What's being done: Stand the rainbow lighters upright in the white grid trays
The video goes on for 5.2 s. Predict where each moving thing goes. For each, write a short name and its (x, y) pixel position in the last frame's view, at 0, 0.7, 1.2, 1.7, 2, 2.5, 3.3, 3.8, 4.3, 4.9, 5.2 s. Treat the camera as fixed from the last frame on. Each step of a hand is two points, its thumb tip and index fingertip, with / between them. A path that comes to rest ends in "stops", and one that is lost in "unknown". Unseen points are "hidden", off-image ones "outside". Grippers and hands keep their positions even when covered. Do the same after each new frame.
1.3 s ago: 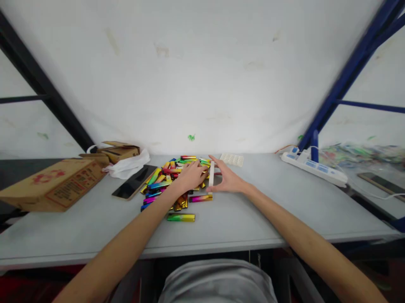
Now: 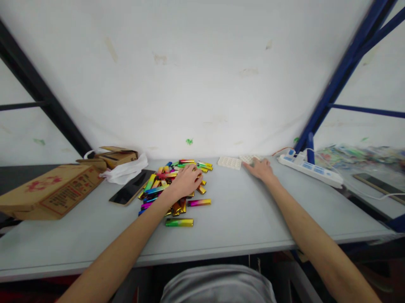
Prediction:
white grid tray: (229, 162) (220, 172) (223, 177) (224, 176) (221, 178) (220, 184) stops
silver-gold lighter: (205, 165) (205, 165) (205, 164) (205, 157) (203, 166) (207, 172) (207, 175) (221, 174) (229, 172) stops
left hand: (202, 176)/(201, 178) (197, 172)/(197, 173) (200, 165)/(204, 161) (208, 159)/(207, 158) (206, 166)/(202, 162) (213, 167)/(212, 176) (213, 172)/(207, 179) (226, 170)/(225, 173) (233, 170)/(233, 172) (204, 179)/(205, 180) (197, 188)/(202, 184)
right hand: (244, 163)/(255, 158) (223, 180)/(224, 175) (229, 185)/(226, 171) (229, 186)/(228, 167) (227, 187)/(226, 165) (234, 179)/(233, 168) (230, 194)/(227, 177) (229, 195)/(227, 177) stops

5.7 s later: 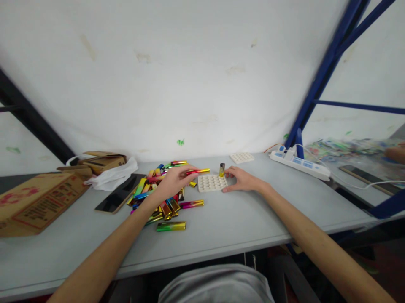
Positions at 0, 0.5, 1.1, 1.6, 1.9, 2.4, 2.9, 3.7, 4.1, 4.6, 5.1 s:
red-gold lighter: (198, 172) (193, 174) (189, 178) (194, 176) (216, 170) (221, 170) stops
left hand: (199, 176)/(200, 174) (201, 168)/(198, 175) (193, 171)/(190, 182) (199, 167)/(201, 177) (217, 166)/(216, 172) (220, 171)/(221, 173) (221, 174)/(228, 165) (188, 184)/(193, 182) (194, 169)/(189, 168) (203, 175)/(203, 170) (194, 165)/(194, 178)

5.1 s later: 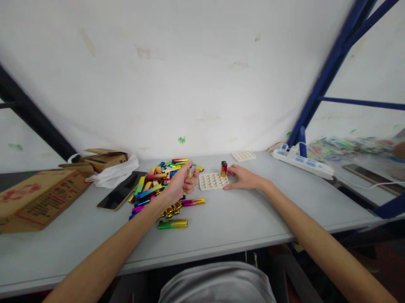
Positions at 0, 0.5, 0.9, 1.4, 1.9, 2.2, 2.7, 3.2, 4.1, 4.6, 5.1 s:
silver-gold lighter: (191, 173) (189, 174) (191, 175) (220, 171) (224, 173) (223, 172) (224, 172) (224, 172) (224, 172) (224, 172) hidden
magenta-gold lighter: (193, 202) (193, 202) (193, 202) (193, 202) (193, 202) (193, 202) (194, 198) (192, 170) (185, 178) (197, 173) (225, 175)
left hand: (196, 163)/(196, 176) (192, 167)/(189, 179) (196, 168)/(196, 179) (224, 168)/(223, 168) (227, 172)/(228, 172) (223, 176)/(224, 169) (196, 202)/(197, 200) (197, 165)/(197, 169) (191, 171)/(186, 182) (202, 168)/(202, 172) (226, 175)/(227, 173)

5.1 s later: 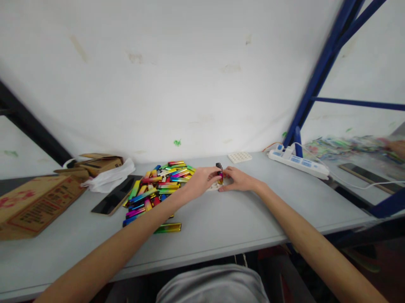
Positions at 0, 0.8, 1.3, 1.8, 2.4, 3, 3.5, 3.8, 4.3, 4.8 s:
green-gold lighter: (191, 170) (191, 170) (191, 170) (193, 170) (193, 160) (188, 168) (186, 175) (186, 176) (194, 181) (216, 181)
left hand: (221, 177)/(223, 175) (210, 171)/(211, 163) (175, 166)/(177, 165) (193, 171)/(198, 170) (194, 165)/(196, 161) (200, 173)/(199, 169) (188, 165)/(189, 180) (189, 167)/(188, 180) (201, 171)/(200, 176) (215, 183)/(218, 180)

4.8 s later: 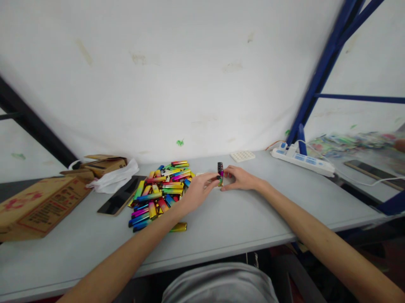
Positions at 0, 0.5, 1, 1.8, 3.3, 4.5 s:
left hand: (219, 182)/(223, 179) (221, 179)/(223, 178) (221, 181)/(220, 180) (194, 182)/(194, 182) (199, 165)/(194, 179) (203, 170)/(201, 175)

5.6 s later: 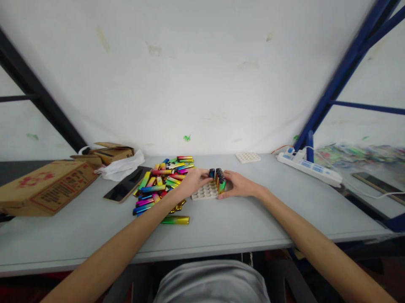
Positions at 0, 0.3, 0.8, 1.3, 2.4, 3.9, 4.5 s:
white grid tray: (206, 191) (207, 189) (211, 184) (211, 184) (212, 185) (209, 187) (208, 188)
magenta-gold lighter: hidden hidden (187, 169) (200, 166) (198, 174) (211, 177) (212, 177)
left hand: (216, 180)/(216, 180) (202, 170)/(204, 167) (188, 172)/(186, 172) (200, 164)/(199, 165) (203, 176)/(199, 181) (216, 177)/(215, 178) (217, 176)/(212, 182)

